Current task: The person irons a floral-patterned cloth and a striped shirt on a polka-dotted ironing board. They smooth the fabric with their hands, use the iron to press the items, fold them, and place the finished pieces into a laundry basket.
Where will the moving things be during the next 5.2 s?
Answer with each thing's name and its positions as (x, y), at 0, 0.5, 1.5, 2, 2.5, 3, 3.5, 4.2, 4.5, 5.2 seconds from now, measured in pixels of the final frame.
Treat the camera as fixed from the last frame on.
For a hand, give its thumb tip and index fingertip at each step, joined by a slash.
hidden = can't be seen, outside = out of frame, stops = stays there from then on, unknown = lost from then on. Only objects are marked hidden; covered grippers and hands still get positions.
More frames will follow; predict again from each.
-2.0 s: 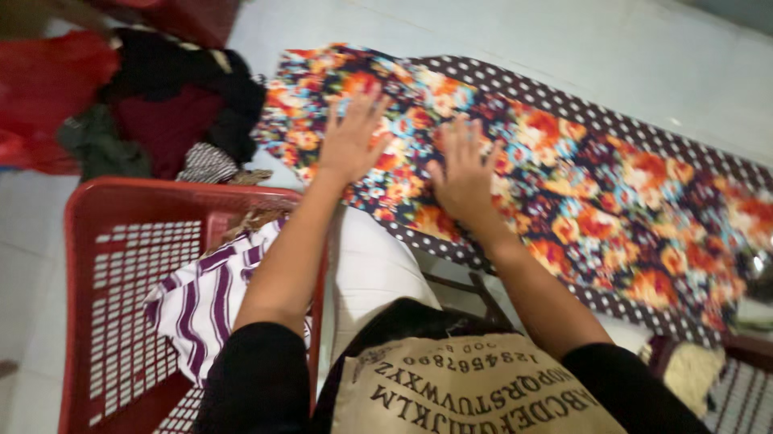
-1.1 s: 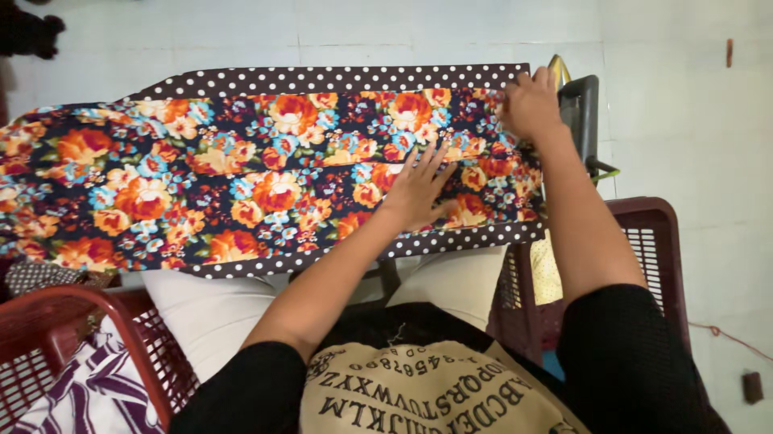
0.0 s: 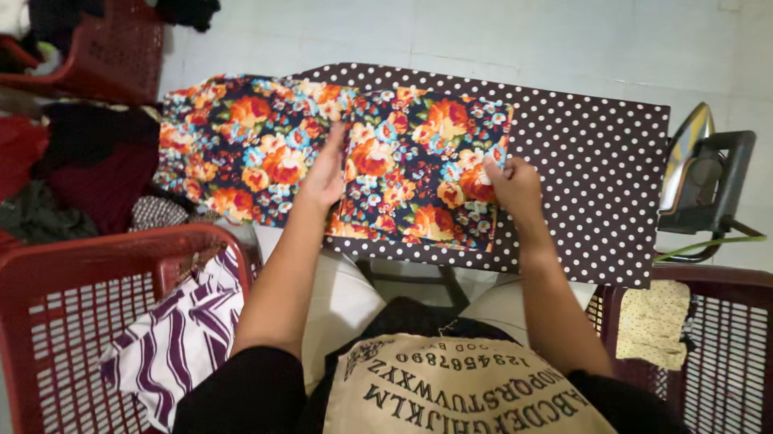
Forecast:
floral-patterned cloth: (344, 159) (435, 183) (453, 178) (447, 173) (434, 177) (458, 176) (521, 179) (534, 191) stops
left hand: (338, 127)/(367, 127) (470, 170)/(474, 179) (465, 165)/(443, 140) (458, 172)/(435, 138) (489, 174)/(492, 145) (334, 156)/(299, 153) (472, 183)/(461, 150) (460, 193)/(447, 176) (467, 224)/(444, 199) (496, 121)/(481, 109)
right hand: (493, 165)/(502, 175) (587, 189)/(601, 196) (579, 224)/(616, 204) (572, 180)/(584, 157) (530, 158)/(541, 132) (448, 174)/(471, 143) (494, 155)/(481, 144) (583, 193)/(583, 190) (597, 186)/(605, 180) (604, 154)/(619, 153)

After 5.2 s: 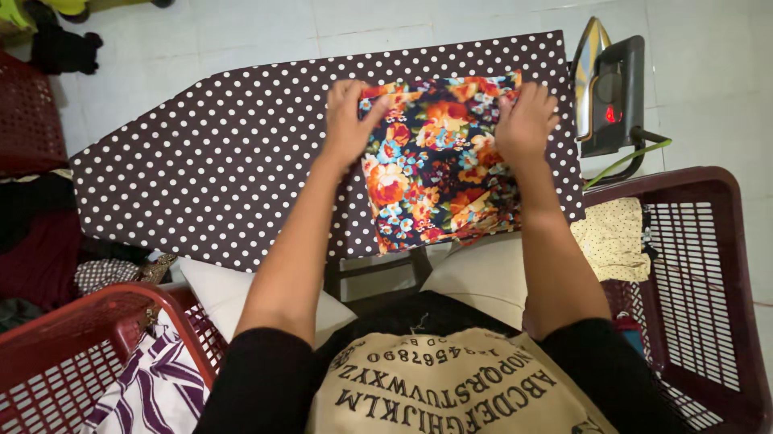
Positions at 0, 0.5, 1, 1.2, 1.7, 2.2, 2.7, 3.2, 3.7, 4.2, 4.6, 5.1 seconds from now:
floral-patterned cloth: (443, 163) (447, 161) (443, 150) (443, 150) (425, 158) (425, 158) (421, 158) (435, 155) (423, 166) (434, 159) (438, 155) (445, 153)
clothes iron: (609, 92) (609, 92) (615, 78) (640, 78) (481, 133) (469, 121) (448, 126) (421, 133) (434, 165) (470, 187) (488, 230) (603, 78)
left hand: (386, 102)/(370, 93) (403, 141)/(406, 108) (426, 241)/(426, 227) (360, 176)/(363, 178) (376, 169)/(365, 170) (370, 159)/(364, 166) (366, 159)/(366, 169) (366, 159)/(367, 171) (362, 166)/(362, 179) (384, 227)/(375, 232) (385, 224)/(371, 235) (379, 215)/(372, 224)
right hand: (507, 97)/(522, 91) (498, 126)/(502, 95) (631, 59)/(651, 51) (657, 48)/(676, 47) (470, 107)/(503, 103) (456, 87)/(485, 91) (435, 91)/(464, 89) (407, 99)/(439, 95) (424, 136)/(453, 131) (460, 159)/(489, 160) (483, 208)/(508, 200) (610, 45)/(638, 49)

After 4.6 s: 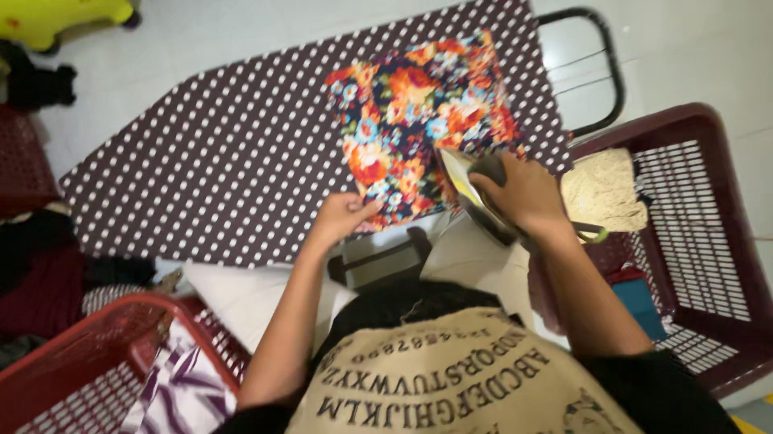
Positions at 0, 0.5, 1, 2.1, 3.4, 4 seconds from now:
floral-patterned cloth: (423, 127) (430, 124) (431, 127) (422, 109) (422, 113) (437, 113)
clothes iron: (481, 195) (589, 20) (586, 62) stops
left hand: (379, 204)/(367, 218) (373, 196)/(367, 207) (374, 197)/(366, 211) (455, 158)/(465, 132) (498, 145)/(476, 112) (439, 91)/(427, 85)
right hand: (474, 174)/(499, 163) outside (583, 11)/(608, 3) (480, 196)/(477, 200) (483, 205)/(485, 194) (476, 222)/(488, 219)

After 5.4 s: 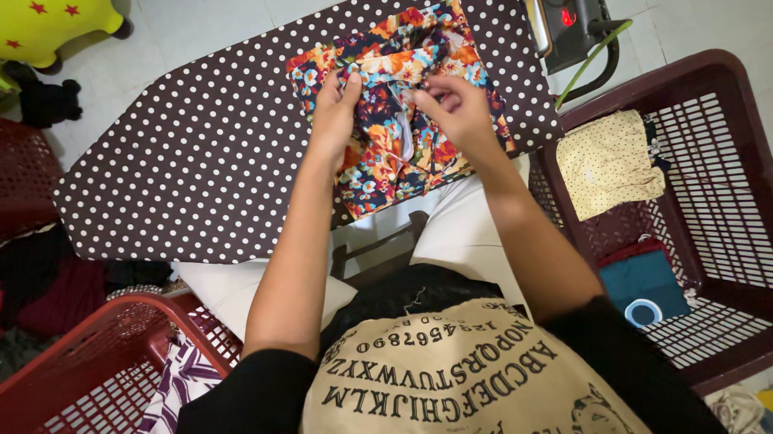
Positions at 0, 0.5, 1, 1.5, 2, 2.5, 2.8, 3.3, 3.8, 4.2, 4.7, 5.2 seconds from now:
left hand: (354, 75)/(363, 69) (353, 77)/(362, 75) (385, 69)/(410, 71) (443, 110)/(454, 106) (462, 116)/(441, 83) (329, 112)/(338, 111) (324, 96)/(341, 97) (307, 83)/(330, 87) (303, 75)/(329, 78) (333, 61)/(357, 67) (361, 72)/(399, 72) (470, 155)/(491, 135)
right hand: (421, 100)/(426, 89) (448, 79)/(445, 62) (421, 132)/(426, 118) (486, 156)/(478, 157) (422, 168)/(420, 162) (424, 109)/(420, 106) (396, 84)/(398, 76) (540, 45)/(546, 49) (612, 78)/(613, 80) (491, 231)/(485, 220) (443, 169)/(443, 167) (454, 213)/(453, 223)

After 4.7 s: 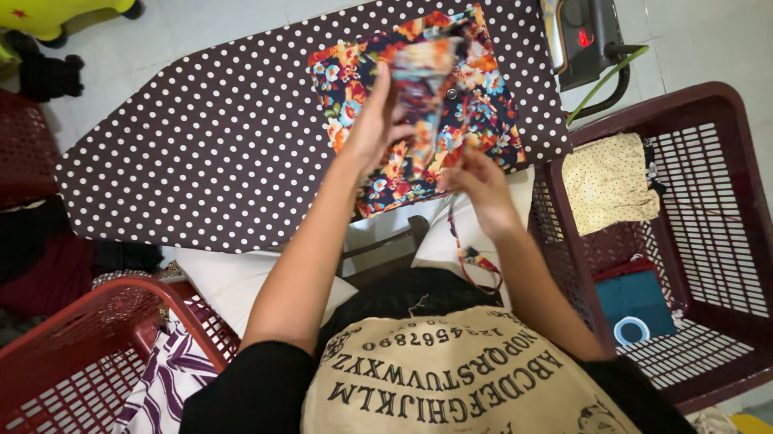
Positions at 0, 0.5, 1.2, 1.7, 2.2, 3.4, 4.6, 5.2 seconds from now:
floral-patterned cloth: (417, 108) (414, 101) (430, 95) (410, 84) (388, 91) (419, 119) (512, 267) (663, 272)
left hand: (381, 72)/(414, 75) (477, 159)/(497, 141) (488, 165)/(497, 143) (426, 102)/(422, 97) (424, 95)/(416, 91) (376, 239)/(377, 242) (428, 282)/(437, 268) (596, 262)/(603, 254)
right hand: (451, 170)/(451, 169) (458, 215)/(456, 225) (558, 255)/(549, 260) (526, 176)/(523, 176) (450, 64)/(442, 61) (464, 136)/(509, 121) (548, 321)/(529, 296) (633, 335)/(640, 319)

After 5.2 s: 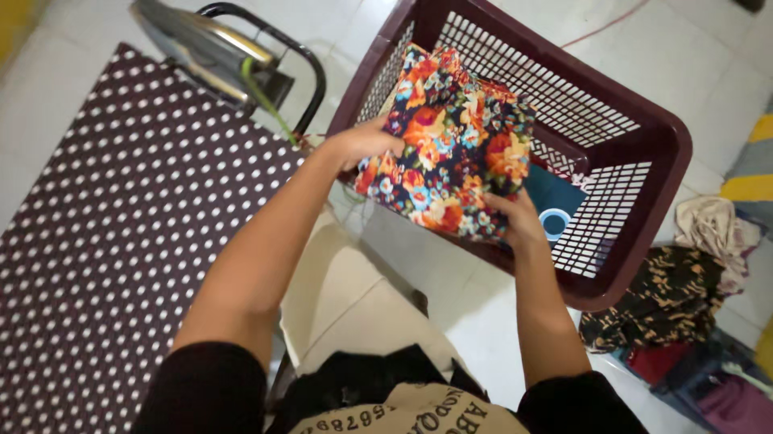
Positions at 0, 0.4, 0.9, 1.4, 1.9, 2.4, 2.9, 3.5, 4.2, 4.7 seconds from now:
floral-patterned cloth: (449, 142) (457, 130) (448, 125) (415, 233) stops
left hand: (402, 154)/(417, 127) (406, 128)/(414, 94) (410, 182)/(399, 151) (420, 166)/(417, 131) (298, 325)/(279, 301) outside outside outside outside outside
right hand: (483, 197)/(490, 170) (463, 183)/(464, 172) (464, 180)/(466, 170) (428, 159)/(453, 125) (302, 302)/(295, 266) outside outside outside outside (93, 244)/(46, 252)

